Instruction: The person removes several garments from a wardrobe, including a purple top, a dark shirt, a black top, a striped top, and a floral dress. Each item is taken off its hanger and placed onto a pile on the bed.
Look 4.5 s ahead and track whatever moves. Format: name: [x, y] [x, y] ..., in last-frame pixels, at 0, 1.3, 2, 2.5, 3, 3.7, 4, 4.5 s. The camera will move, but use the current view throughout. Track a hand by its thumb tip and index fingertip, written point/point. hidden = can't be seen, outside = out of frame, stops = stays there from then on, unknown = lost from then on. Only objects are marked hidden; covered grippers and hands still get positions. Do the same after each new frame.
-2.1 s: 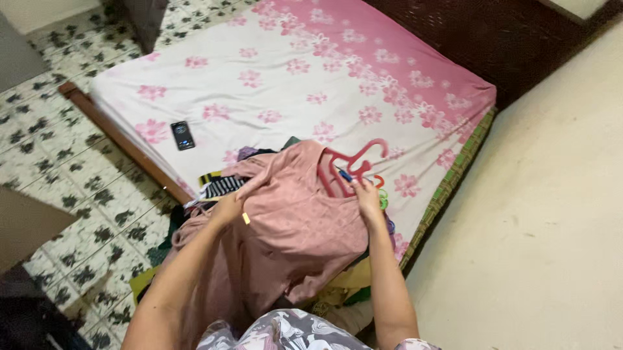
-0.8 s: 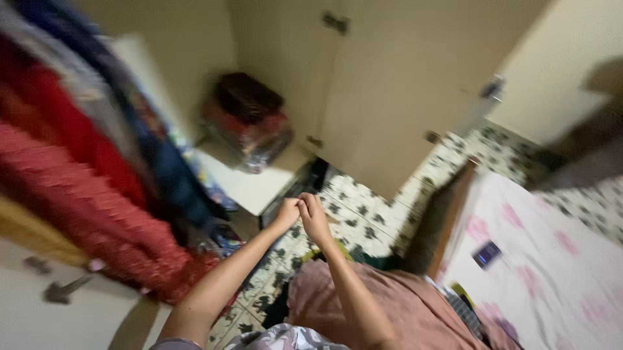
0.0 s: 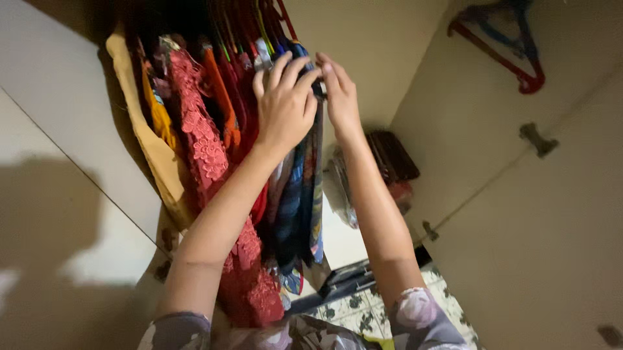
blue leaf-print dress on a red hanger: [317, 185] [318, 147] [332, 136] [328, 149] [319, 144] [319, 141] [327, 148] [364, 212]
left hand: [312, 97]/[316, 79] [303, 87]/[301, 80] [311, 97]/[310, 91] [344, 93]/[331, 60] [323, 65]/[324, 62] [333, 82]/[330, 56] [346, 93]/[348, 80] [408, 195]/[410, 178]
right hand: [327, 69]/[320, 59] [309, 12]/[301, 6] outside unknown

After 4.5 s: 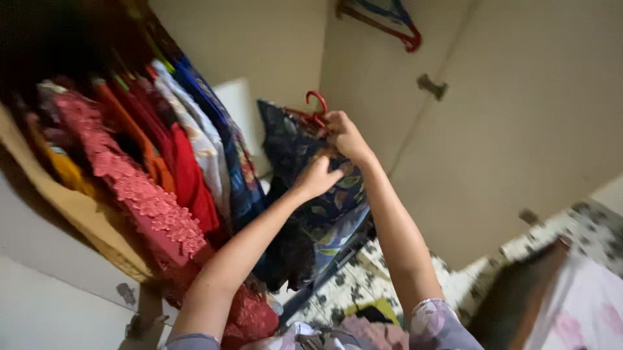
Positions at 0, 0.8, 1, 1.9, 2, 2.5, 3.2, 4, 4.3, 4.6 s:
blue leaf-print dress on a red hanger: [316, 199] [443, 288] [500, 336] outside outside outside outside outside stops
left hand: [342, 165]/[336, 150] [470, 213]/[455, 201] [525, 237]/[514, 231] outside/[492, 335] [500, 349]/[485, 335] outside outside outside outside [437, 307]/[438, 300]
right hand: [330, 138]/[326, 118] [533, 252]/[535, 235] [587, 282]/[592, 272] outside outside outside outside outside outside [435, 313]/[428, 308]

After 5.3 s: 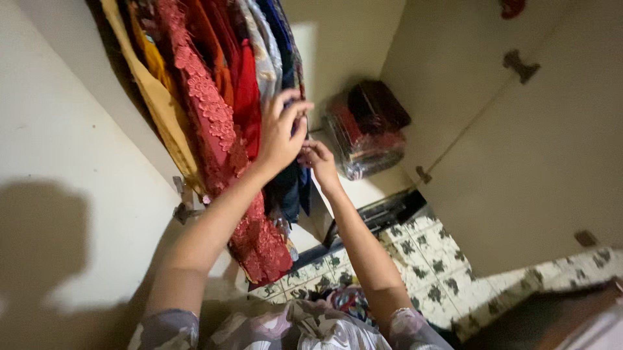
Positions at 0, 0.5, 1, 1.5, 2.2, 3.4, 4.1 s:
navy logo top on a blue hanger: [303, 180] [303, 180] [303, 180] [280, 114] [301, 95] [377, 254] [407, 295]
left hand: [303, 120]/[306, 109] [263, 32]/[253, 11] [250, 27]/[244, 4] [248, 23]/[240, 7] [262, 29]/[257, 15] [376, 179]/[382, 165] [467, 245]/[468, 230]
right hand: [308, 150]/[303, 145] [276, 24]/[270, 18] outside outside [297, 4]/[303, 18] [459, 222]/[460, 220] [520, 277]/[528, 263]

